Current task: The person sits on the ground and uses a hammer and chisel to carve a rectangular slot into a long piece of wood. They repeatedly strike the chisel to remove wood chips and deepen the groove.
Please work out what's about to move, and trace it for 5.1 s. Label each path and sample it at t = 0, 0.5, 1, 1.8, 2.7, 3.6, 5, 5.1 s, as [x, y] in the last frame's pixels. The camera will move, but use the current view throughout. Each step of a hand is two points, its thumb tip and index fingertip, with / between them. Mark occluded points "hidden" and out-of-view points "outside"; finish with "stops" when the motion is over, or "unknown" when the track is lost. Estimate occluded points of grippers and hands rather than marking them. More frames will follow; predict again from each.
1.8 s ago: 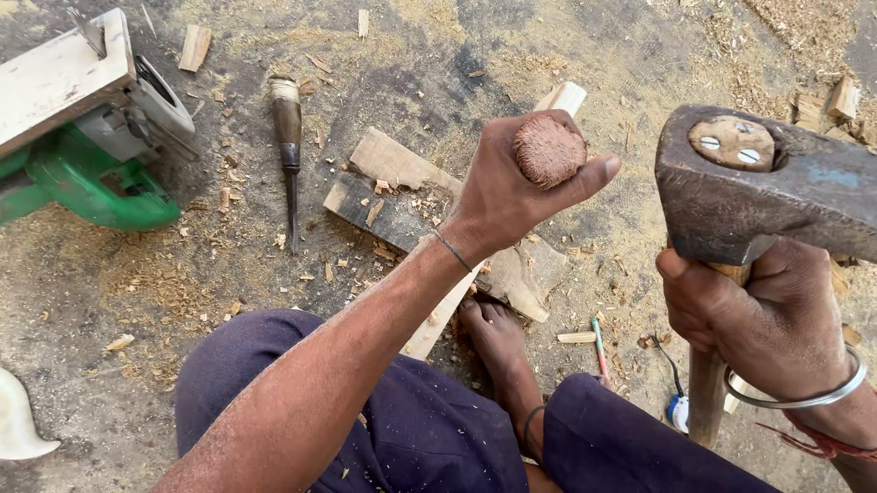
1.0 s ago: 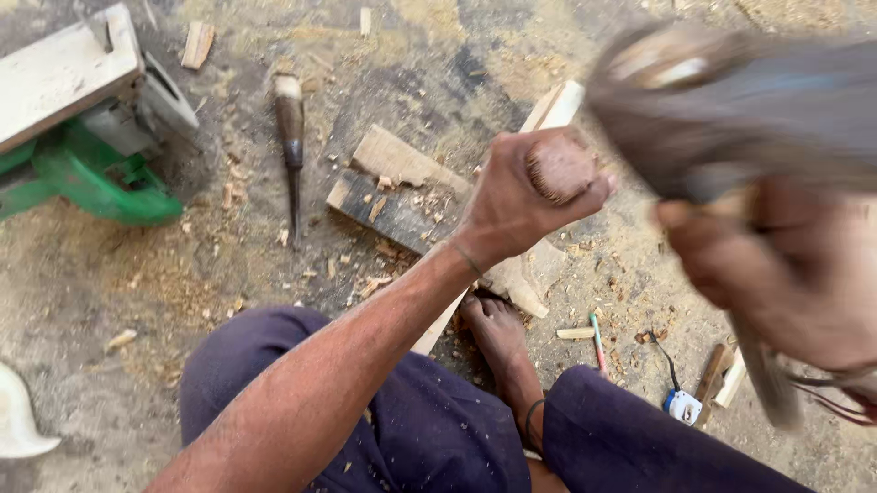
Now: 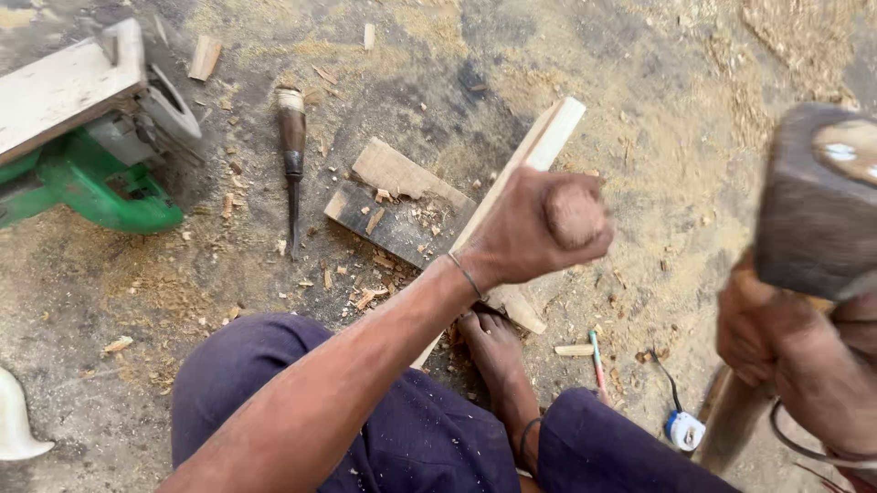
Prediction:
steel adze hammer with wooden handle: [815, 233] [704, 197] [653, 205] [717, 228] [720, 197] [621, 244] [833, 353] [832, 353]
wide chisel with reddish wooden handle: [573, 216] [556, 203] [566, 199] [581, 194] [563, 188] hidden [628, 207] [628, 207]
left hand: [606, 223]/[590, 208] [611, 228]/[587, 179] [607, 235]/[600, 185] [619, 209]/[600, 192] [613, 211]/[595, 195] [599, 248]/[598, 208] [645, 243]/[655, 176] [647, 245]/[656, 180]
right hand: [740, 275]/[753, 309] [622, 241]/[629, 234] [616, 256]/[611, 216] [665, 286]/[678, 306] [685, 264]/[693, 287] [614, 297]/[618, 280] [760, 304]/[740, 321] [760, 304]/[740, 321]

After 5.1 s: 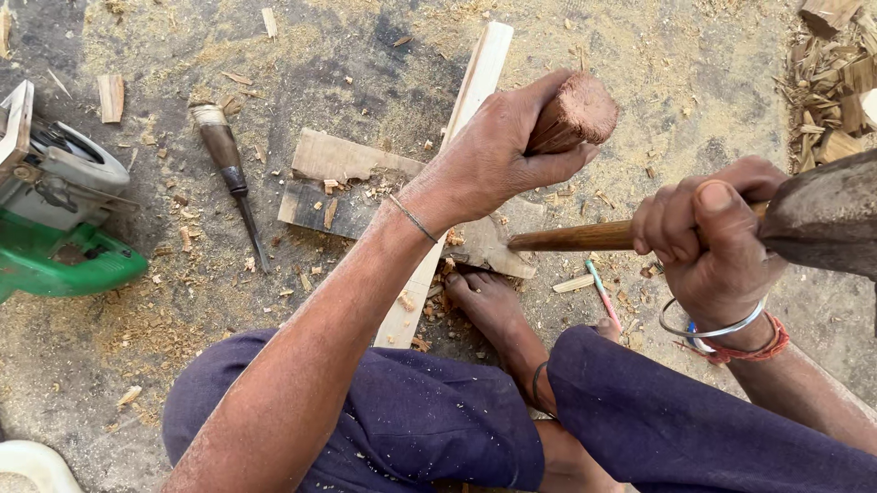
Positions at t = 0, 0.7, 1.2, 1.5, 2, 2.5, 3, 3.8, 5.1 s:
steel adze hammer with wooden handle: [802, 223] [813, 173] [780, 102] [774, 100] [746, 144] [729, 156] [761, 143] [790, 78] [707, 158]
wide chisel with reddish wooden handle: [562, 123] [576, 140] [559, 140] [539, 148] [550, 149] [560, 144] [572, 157] [530, 152] [504, 175]
left hand: [590, 159]/[586, 84] [593, 179]/[589, 97] [579, 175]/[578, 97] [560, 183]/[556, 98] [566, 188]/[563, 100] [575, 182]/[573, 94] [585, 191]/[595, 110] [547, 188]/[555, 132] [538, 201]/[528, 155]
right hand: [715, 191]/[703, 214] [700, 175]/[709, 228] [696, 157]/[694, 213] [720, 170]/[698, 234] [654, 198]/[667, 245] [686, 216]/[665, 240] [716, 210]/[681, 240] [711, 162]/[697, 189] [584, 239]/[586, 252]

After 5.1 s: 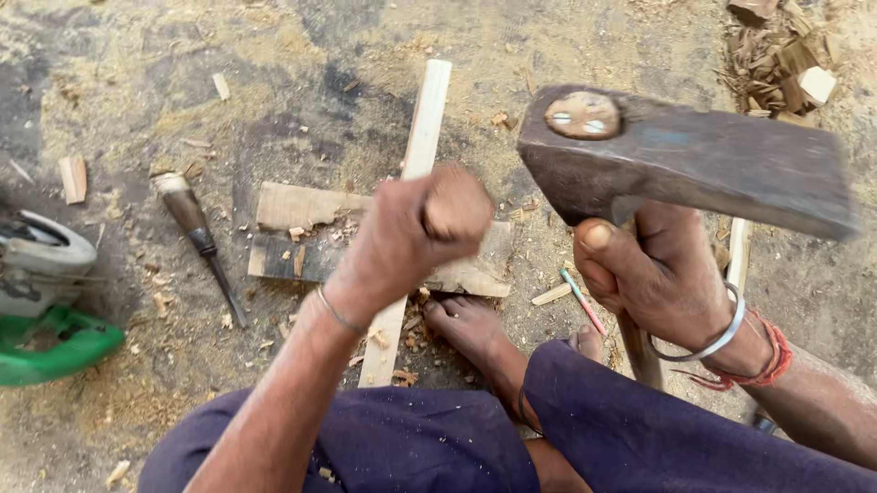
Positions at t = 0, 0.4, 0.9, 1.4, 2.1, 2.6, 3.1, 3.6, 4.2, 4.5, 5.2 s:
steel adze hammer with wooden handle: [637, 171] [587, 232] [532, 238] [714, 252] [725, 219] [683, 206] [634, 165] [614, 165] [599, 175] [594, 180] [622, 174]
wide chisel with reddish wooden handle: [454, 208] [456, 236] [462, 248] [469, 262] [323, 165] [315, 183] stops
long pale wood piece with slot: [401, 257] [401, 257] [401, 257] [401, 257] [401, 257] [401, 257] [401, 257] [387, 245] [403, 228] [392, 219] [379, 197]
left hand: [488, 229]/[474, 186] [480, 259]/[477, 213] [468, 251]/[462, 208] [497, 269]/[493, 220] [337, 144]/[288, 109] [274, 219]/[272, 176] [237, 456]/[235, 457] [258, 450]/[255, 450] [257, 451]/[254, 450] [257, 456]/[254, 455] [261, 470]/[259, 467]
right hand: [537, 261]/[543, 271] [453, 320]/[443, 308] [435, 309]/[417, 295] [596, 233]/[598, 250] [626, 204]/[617, 229] [584, 191]/[591, 206] [548, 158]/[553, 174] [535, 159]/[538, 175] [521, 175]/[527, 184] [517, 179]/[522, 191] [535, 171]/[537, 189]

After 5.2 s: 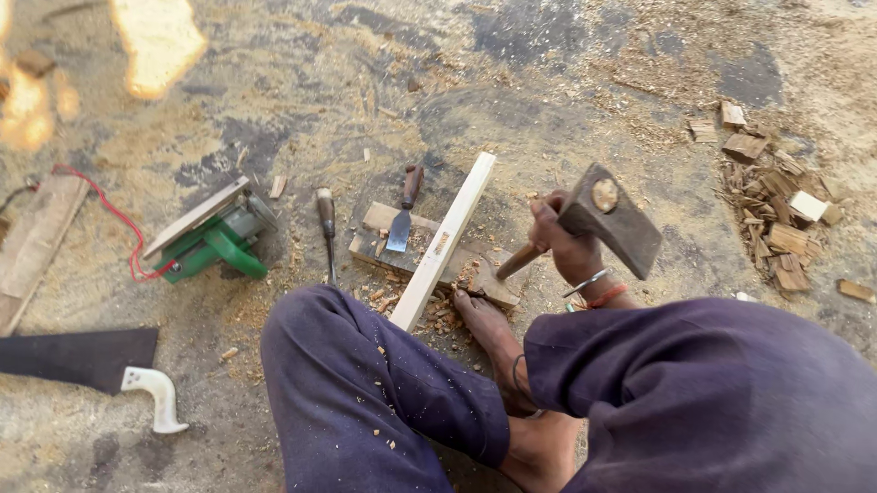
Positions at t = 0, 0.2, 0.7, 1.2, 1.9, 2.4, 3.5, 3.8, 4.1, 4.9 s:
steel adze hammer with wooden handle: [593, 216] [604, 210] [626, 210] [640, 229] [631, 227] [642, 184] [630, 218] [620, 219] [613, 223] [621, 241]
wide chisel with reddish wooden handle: [406, 210] [406, 210] [406, 210] [417, 239] [428, 210] [492, 229] [435, 208] [471, 231] [489, 251] [392, 306]
long pale wood piece with slot: [443, 242] [444, 255] [443, 253] [443, 253] [443, 253] [443, 253] [443, 253] [443, 253] [443, 253] [450, 267]
left hand: [298, 440]/[296, 442] [297, 429]/[295, 432] [335, 201]/[331, 196] [434, 206]/[417, 202] [461, 206]/[446, 199] [507, 224]/[499, 212] [469, 199]/[459, 194] [487, 233]/[481, 226] [499, 251]/[492, 241] [458, 281]/[438, 258]
right hand: [536, 208]/[538, 222] [547, 204]/[553, 220] [568, 208]/[575, 224] [586, 226]/[586, 245] [571, 218]/[576, 239] [570, 211]/[582, 228] [566, 212]/[576, 234] [564, 212]/[573, 232] [559, 217]/[563, 237] [559, 227]/[566, 244]

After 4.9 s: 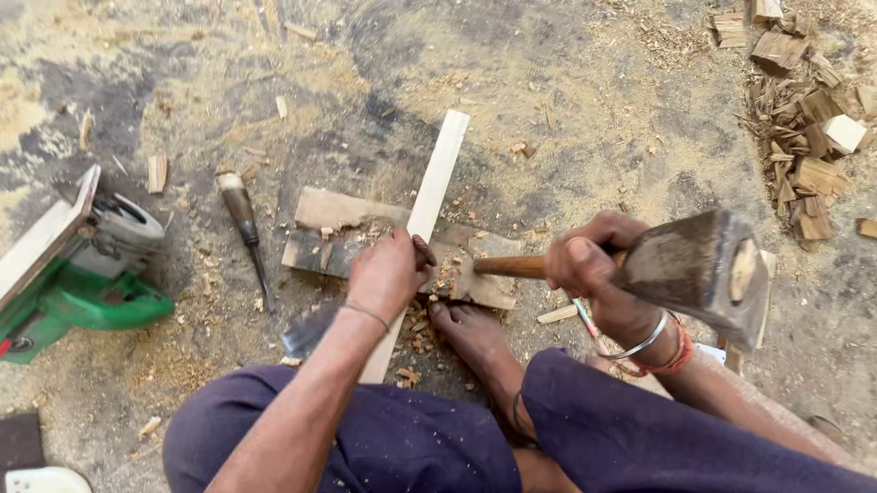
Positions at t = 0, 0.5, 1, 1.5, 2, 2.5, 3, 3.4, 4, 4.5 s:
steel adze hammer with wooden handle: [671, 267] [673, 251] [706, 262] [710, 256] [709, 251] [705, 253] [703, 251] [698, 252] stops
wide chisel with reddish wooden handle: [349, 304] [355, 235] [418, 121] [455, 143] [466, 166] [467, 170] [455, 177] [451, 162] [444, 181] [440, 178]
long pale wood piece with slot: [415, 249] [420, 216] [419, 217] [419, 217] [420, 230] stops
left hand: [428, 269]/[399, 241] [436, 199]/[412, 181] [463, 122]/[445, 107] [495, 150]/[482, 133] [495, 181]/[487, 139] [490, 185]/[483, 163] [489, 188]/[482, 172] [491, 177]/[473, 167] [486, 183]/[472, 166] [488, 184]/[470, 158]
right hand: [575, 240]/[584, 263] [579, 230]/[585, 254] [605, 242]/[598, 263] [611, 235]/[609, 260] [604, 231]/[602, 257] [602, 229]/[602, 259] [600, 222]/[607, 264] [603, 232]/[607, 261] [599, 229]/[599, 259] [593, 226]/[596, 257]

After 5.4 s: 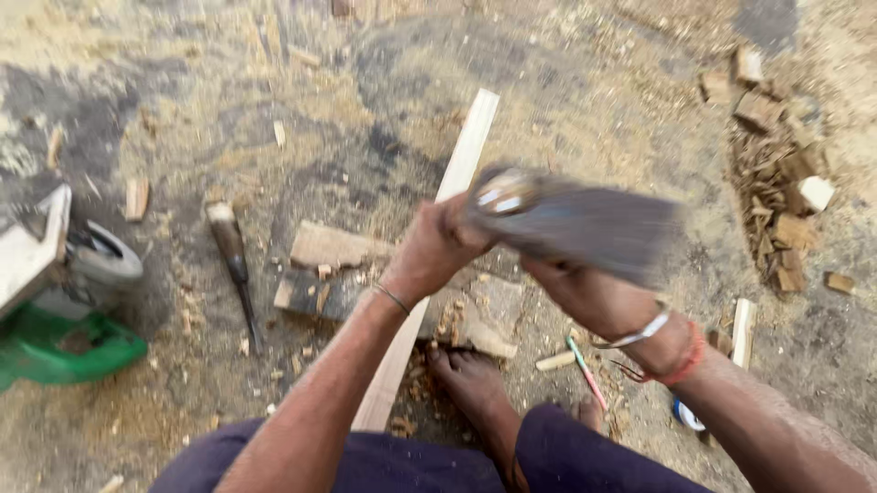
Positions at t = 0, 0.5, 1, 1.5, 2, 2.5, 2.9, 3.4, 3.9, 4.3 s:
steel adze hammer with wooden handle: [569, 233] [560, 232] [643, 247] [712, 317] [674, 270] [739, 309] [733, 298] [727, 303] stops
wide chisel with reddish wooden handle: [463, 223] [461, 219] [436, 181] [422, 232] [403, 268] [409, 212] [402, 212] [427, 205] stops
long pale wood piece with slot: [422, 274] [422, 274] [422, 274] [418, 271] [406, 268] [404, 303] stops
left hand: [496, 236]/[492, 211] [495, 232]/[492, 192] [488, 187]/[467, 180] [444, 248]/[418, 209] [410, 281]/[391, 241] [446, 224]/[417, 205] [464, 229]/[438, 234] [478, 217]/[459, 221] stops
right hand: [527, 258]/[530, 229] [532, 268]/[536, 232] [567, 271]/[573, 265] [620, 283]/[619, 310] [586, 248]/[590, 269] [638, 275]/[646, 320] [656, 266]/[655, 300] stops

